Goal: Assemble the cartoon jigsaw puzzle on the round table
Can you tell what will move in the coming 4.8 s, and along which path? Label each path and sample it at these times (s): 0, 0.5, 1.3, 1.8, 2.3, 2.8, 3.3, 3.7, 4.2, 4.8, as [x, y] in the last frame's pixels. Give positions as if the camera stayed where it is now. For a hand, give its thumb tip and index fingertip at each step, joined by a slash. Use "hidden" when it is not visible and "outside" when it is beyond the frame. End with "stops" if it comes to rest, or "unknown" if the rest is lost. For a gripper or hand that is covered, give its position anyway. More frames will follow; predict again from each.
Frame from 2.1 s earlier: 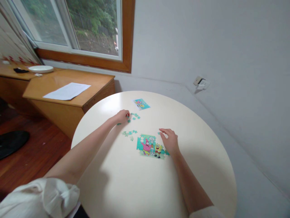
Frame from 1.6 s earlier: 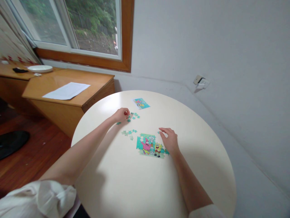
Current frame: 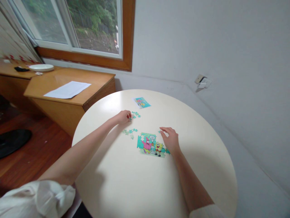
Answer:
small teal jigsaw piece: [135, 130] [135, 130] [135, 130] [136, 130] [142, 131] [143, 136] stops
left hand: [128, 121]/[131, 119] [128, 118]/[130, 118] [135, 130]/[136, 128] [133, 131]/[135, 131] [139, 131]/[141, 132] [142, 137]/[143, 137] [142, 138]/[144, 138] [141, 139]/[144, 136] [130, 112]/[128, 115] [122, 127]/[124, 125]

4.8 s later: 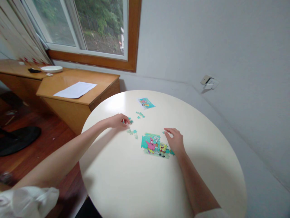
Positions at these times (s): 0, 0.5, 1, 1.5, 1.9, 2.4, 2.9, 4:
pale green jigsaw edge piece: [129, 131] [129, 130] [130, 127] [134, 127] [137, 136] [138, 144] [141, 149] [142, 149]
left hand: [126, 126]/[128, 125] [127, 132]/[128, 131] [127, 130]/[129, 130] [133, 129]/[134, 128] [137, 138]/[136, 137] [138, 144]/[137, 144] [141, 149]/[139, 150] [140, 146]/[141, 149]

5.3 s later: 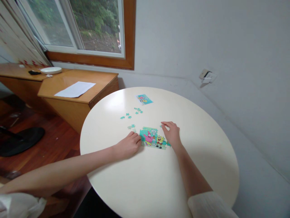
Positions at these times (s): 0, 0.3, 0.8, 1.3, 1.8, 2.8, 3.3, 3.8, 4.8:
pale green jigsaw edge piece: [140, 143] [141, 143] [140, 140] [160, 140] [169, 148] [167, 147] [167, 147] stops
left hand: [140, 144]/[138, 146] [139, 143]/[138, 144] [139, 138]/[139, 140] [159, 143]/[157, 145] [158, 149]/[162, 145] [150, 157]/[155, 148] [150, 156]/[155, 148] [149, 156]/[154, 148] [117, 122]/[117, 123]
right hand: [162, 125]/[160, 123] [163, 125]/[160, 123] [168, 121]/[165, 119] [160, 139]/[157, 141] [169, 147]/[170, 148] [169, 148]/[167, 148] [168, 148]/[165, 144] [167, 148]/[165, 145] [178, 148]/[175, 144]

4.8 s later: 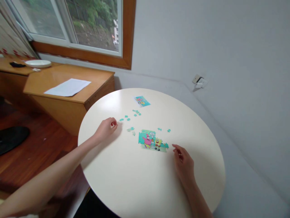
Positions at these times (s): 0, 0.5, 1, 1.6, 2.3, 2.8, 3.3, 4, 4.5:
pale green jigsaw corner piece: [134, 134] [134, 134] [134, 134] [134, 133] [151, 136] [169, 150] [151, 147] [141, 146] [140, 145]
pale green jigsaw corner piece: [129, 130] [129, 130] [129, 130] [128, 130] [128, 131] [133, 137] [132, 137] [132, 142] hidden
left hand: [117, 125]/[116, 126] [121, 124]/[122, 126] [126, 131]/[130, 132] [124, 134]/[128, 133] [124, 134]/[129, 135] [132, 139]/[133, 141] [134, 137]/[132, 140] [131, 142]/[137, 143] [133, 145]/[140, 143]
right hand: [175, 150]/[172, 146] [175, 150]/[172, 146] [157, 145]/[154, 145] [135, 133]/[135, 132] [153, 138]/[150, 135] [170, 147]/[172, 150] [151, 148]/[150, 148] [143, 148]/[140, 147] [142, 147]/[140, 150]

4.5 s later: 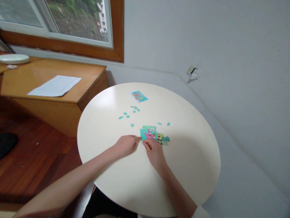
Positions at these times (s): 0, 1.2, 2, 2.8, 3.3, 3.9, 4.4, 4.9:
pale green jigsaw corner piece: hidden [134, 137] [146, 146] [171, 143] [170, 142] stops
left hand: [135, 142]/[142, 139] [132, 138]/[138, 131] [144, 144]/[146, 140] [143, 153]/[147, 145] [143, 152]/[147, 145] [143, 152]/[147, 146] [143, 151]/[147, 145] [134, 139]/[139, 138]
right hand: [145, 143]/[142, 146] [146, 143]/[140, 142] [149, 148]/[145, 145] [170, 142]/[168, 141] [170, 143]/[170, 141] [169, 144]/[173, 142] [175, 140]/[180, 142] [175, 137]/[180, 140]

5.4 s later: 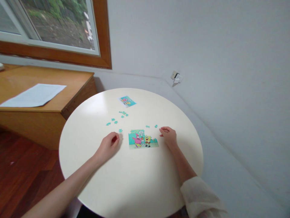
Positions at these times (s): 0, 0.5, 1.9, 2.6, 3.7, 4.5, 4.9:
small turquoise jigsaw piece: [156, 126] [157, 126] [153, 134] [153, 134] [153, 136] stops
right hand: [159, 128]/[161, 129] [155, 127]/[156, 126] [153, 135]/[151, 134] [153, 133]/[151, 133] [153, 134]/[151, 134] stops

